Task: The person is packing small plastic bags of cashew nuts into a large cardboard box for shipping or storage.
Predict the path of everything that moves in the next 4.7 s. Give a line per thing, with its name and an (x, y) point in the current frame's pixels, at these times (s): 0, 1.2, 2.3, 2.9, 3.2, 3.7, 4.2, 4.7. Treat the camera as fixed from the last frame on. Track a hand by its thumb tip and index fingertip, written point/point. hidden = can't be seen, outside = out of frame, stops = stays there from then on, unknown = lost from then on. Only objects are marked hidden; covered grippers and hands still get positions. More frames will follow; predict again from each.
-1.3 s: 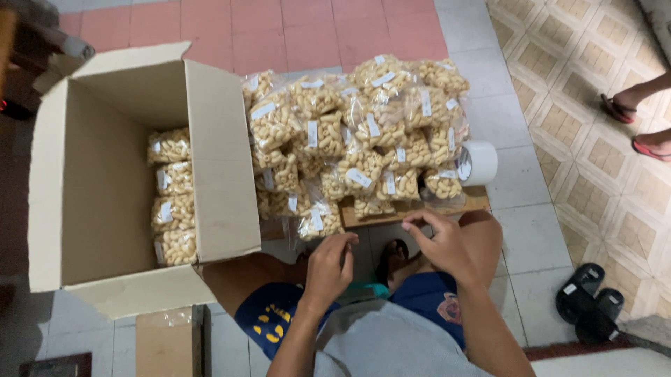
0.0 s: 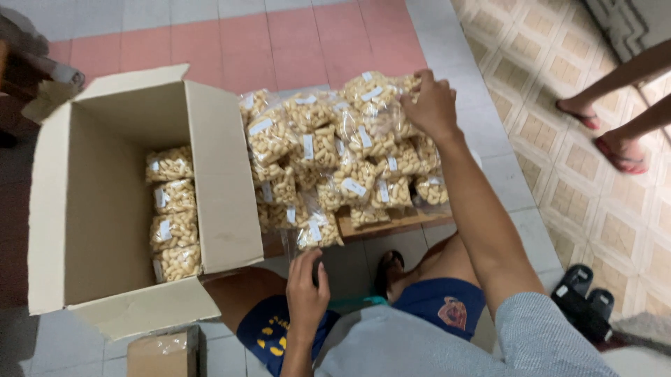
clear plastic bag of cashews with white label: (374, 95) (372, 185) (368, 216) (365, 225) (367, 224) (358, 222) (359, 230) (351, 232)
left hand: (320, 265)/(321, 252) (369, 202)/(355, 187) (364, 208)/(358, 210) (359, 213)/(346, 213) (361, 214)/(347, 209) (341, 213)/(344, 226) (339, 213)/(346, 227) (322, 200)/(332, 212)
right hand: (397, 95)/(413, 77) (423, 187)/(427, 171) (387, 213)/(393, 180) (377, 210)/(388, 185) (376, 208)/(390, 182) (365, 220)/(375, 202) (348, 244)/(344, 220) (344, 253)/(357, 209)

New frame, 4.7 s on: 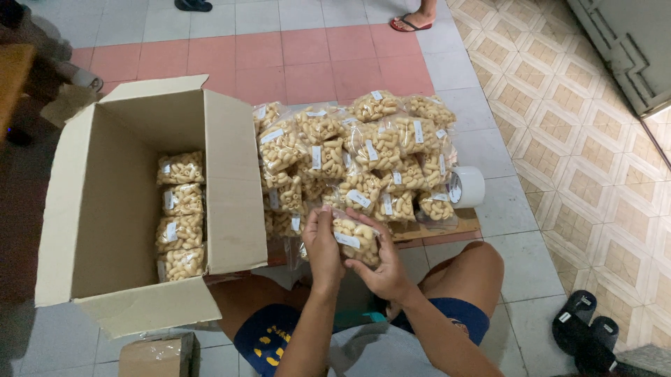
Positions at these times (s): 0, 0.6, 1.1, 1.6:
clear plastic bag of cashews with white label: (353, 239) (386, 212) (378, 212) (372, 211)
left hand: (327, 206)/(335, 217) (330, 209)/(330, 205) (369, 218)/(361, 194) (369, 220)/(355, 189)
right hand: (346, 259)/(360, 216) (388, 222)/(407, 194) (384, 222)/(397, 197) (377, 225)/(398, 194)

